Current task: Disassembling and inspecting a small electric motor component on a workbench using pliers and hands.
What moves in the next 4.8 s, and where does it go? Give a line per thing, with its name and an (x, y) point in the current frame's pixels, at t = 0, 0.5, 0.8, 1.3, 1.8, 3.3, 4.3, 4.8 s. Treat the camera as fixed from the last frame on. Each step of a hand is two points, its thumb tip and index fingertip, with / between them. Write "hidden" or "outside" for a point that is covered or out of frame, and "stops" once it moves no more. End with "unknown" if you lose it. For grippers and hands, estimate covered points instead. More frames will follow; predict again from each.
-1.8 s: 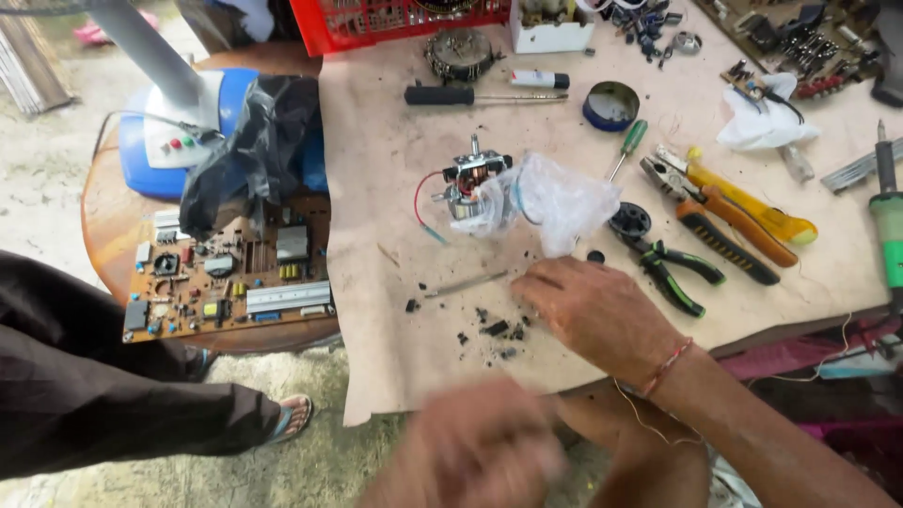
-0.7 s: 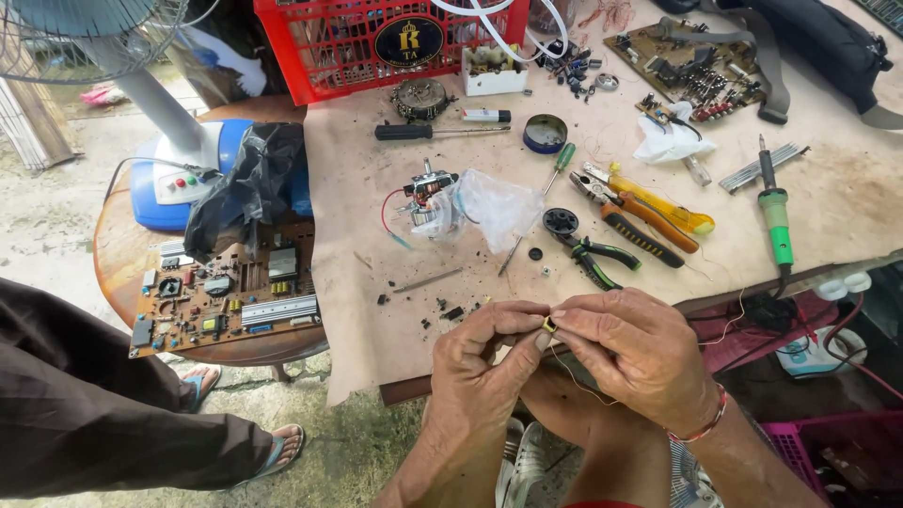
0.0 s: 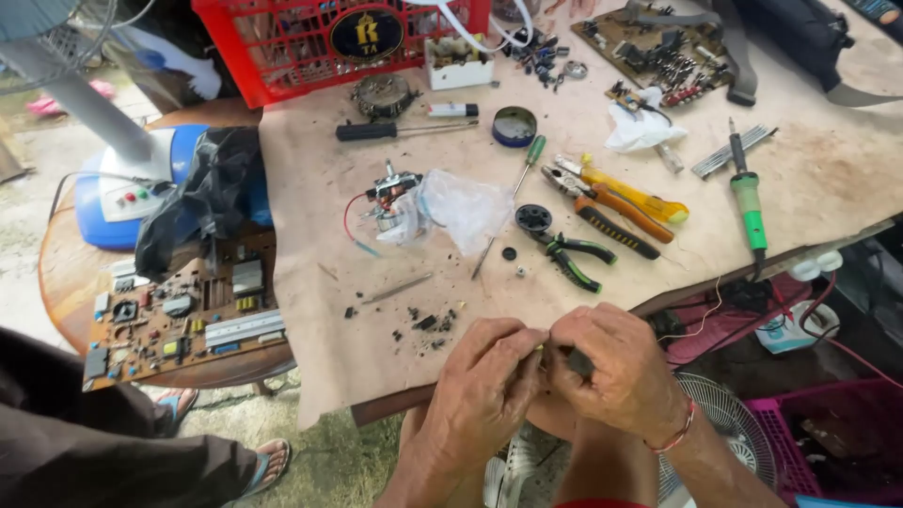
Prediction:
small yellow and black component: (542, 347) (558, 335) (551, 334) (529, 312) (525, 285) (533, 305) (549, 318) (542, 320)
green and black cutting pliers: (566, 254) (566, 254) (566, 254) (563, 256) (564, 262) (558, 274) stops
left hand: (534, 354)/(541, 331) (555, 345)/(555, 323) (551, 340)/(549, 317) (528, 317)/(528, 302) (520, 287)/(523, 279) (530, 310)/(528, 298) (543, 321)/(549, 305) (535, 321)/(546, 307)
right hand: (554, 343)/(558, 348) (573, 333)/(574, 340) (562, 331)/(566, 335) (553, 280)/(570, 239) (569, 277)/(559, 245) (546, 299)/(542, 303) (570, 311)/(560, 308) (561, 327)/(561, 291)

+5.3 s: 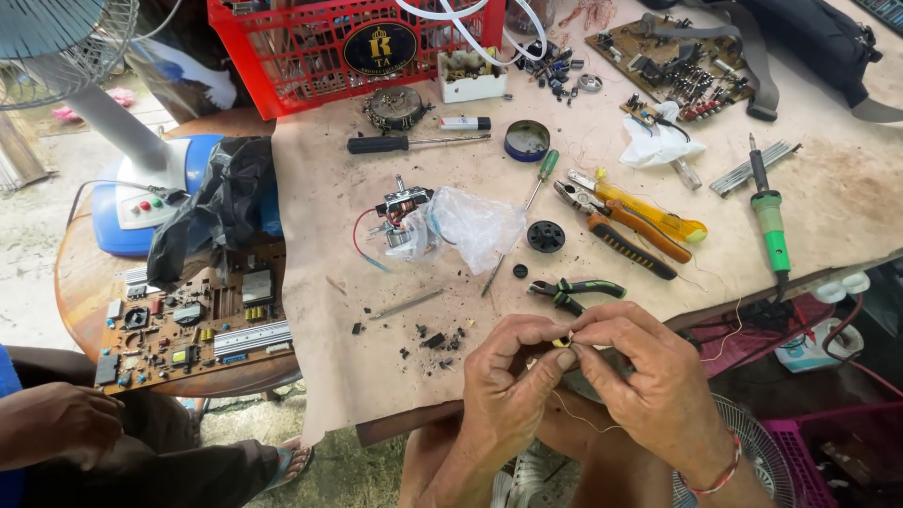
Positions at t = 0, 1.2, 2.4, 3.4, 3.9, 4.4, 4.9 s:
small yellow and black component: (560, 341) hidden (460, 300) stops
round black plastic motor coupler: (546, 237) (545, 236) (390, 151) (494, 279) (518, 298) (526, 297) (542, 306)
small metal nut: hidden hidden (525, 287) (556, 279) (547, 290) (536, 302) hidden
left hand: (570, 349)/(567, 333) (466, 314)/(467, 295) (356, 204)/(328, 156) (483, 293)/(494, 272) (515, 308)/(528, 288) (520, 310)/(528, 292) (537, 321)/(541, 300)
right hand: (580, 347)/(579, 345) (546, 252)/(539, 229) (528, 295)/(529, 281) (557, 286)/(556, 275) (544, 301)/(526, 293) (575, 324)/(543, 310) (580, 340)/(553, 315)

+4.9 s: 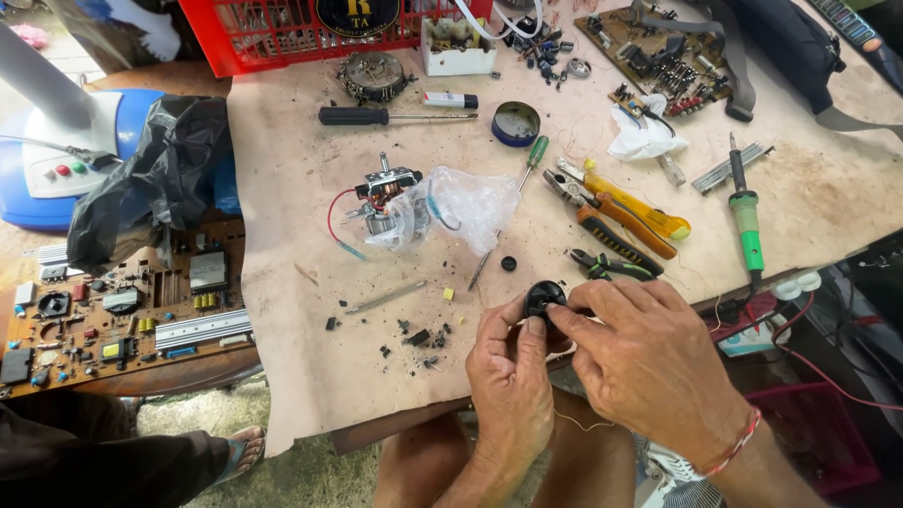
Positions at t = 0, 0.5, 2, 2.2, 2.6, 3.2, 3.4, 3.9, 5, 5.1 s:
round black plastic motor coupler: (545, 302) (562, 312) (557, 322) (563, 328) (564, 328) (488, 311) (496, 312) (512, 323) (520, 324) (521, 324)
small metal nut: hidden hidden (556, 322) (562, 328) (564, 328) (488, 311) (496, 313) hidden hidden hidden
small black round cap: (508, 264) (508, 264) (508, 264) (508, 264) (508, 264) (519, 263) (542, 287) (514, 320) stops
left hand: (535, 316)/(537, 293) (540, 315)/(551, 304) (534, 323)/(540, 303) (541, 326)/(549, 310) (537, 330)/(540, 313) (466, 321)/(468, 307) (474, 321)/(474, 305) (502, 327)/(501, 313) (509, 338)/(508, 319) (512, 339)/(510, 319)
right hand: (581, 338)/(552, 311) (581, 351)/(565, 297) (538, 348)/(581, 312) (541, 351)/(590, 311) (540, 367)/(583, 308) (517, 272)/(517, 255) (547, 298)/(547, 280) (543, 327)/(525, 322) (538, 350)/(537, 317) (538, 349)/(533, 318)

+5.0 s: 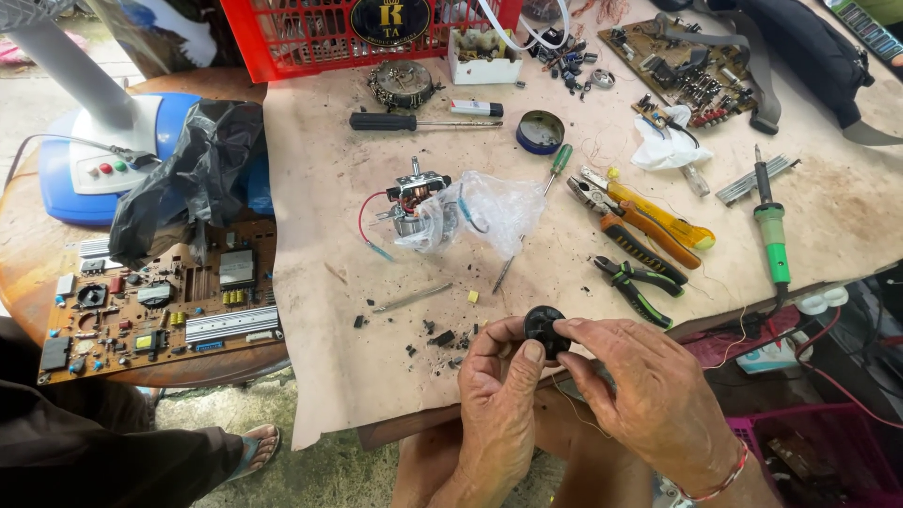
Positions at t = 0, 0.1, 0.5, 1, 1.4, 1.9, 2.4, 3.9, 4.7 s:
green-handled screwdriver: (536, 209) (536, 209) (536, 209) (536, 209) (536, 209) (536, 209) (536, 209) (597, 193) (581, 256)
left hand: (535, 344)/(532, 325) (538, 345)/(535, 325) (541, 354)/(535, 332) (525, 335)/(523, 324) (532, 336)/(522, 305) (544, 338)/(532, 304) (481, 312)/(483, 289) (567, 286)/(575, 272) (548, 316)/(564, 308)
right hand: (564, 356)/(564, 324) (565, 355)/(561, 324) (565, 354)/(556, 328) (481, 198)/(441, 172) (566, 371)/(560, 326) (558, 347)/(555, 315) (641, 350)/(654, 314) (625, 317)/(657, 274) (631, 313)/(657, 275)

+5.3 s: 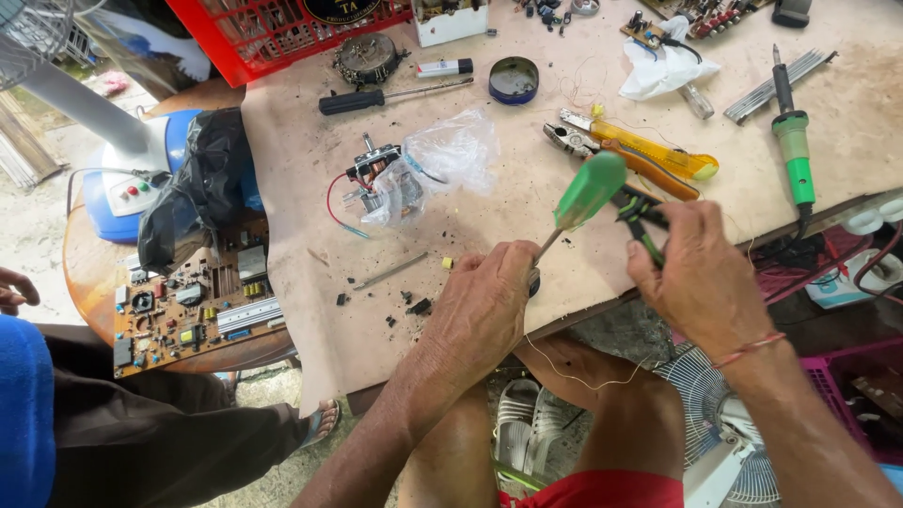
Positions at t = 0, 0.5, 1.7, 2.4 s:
green and black cutting pliers: (639, 214) (703, 185) (685, 136) (567, 231)
green-handled screwdriver: (563, 223) (554, 199) (549, 222) (512, 213)
left hand: (508, 282)/(535, 271) (523, 272)/(523, 272) (526, 280)/(521, 278) (517, 271)/(514, 270)
right hand: (634, 249)/(665, 213) (780, 289)/(762, 105) (689, 221)/(707, 103) (599, 194)/(627, 145)

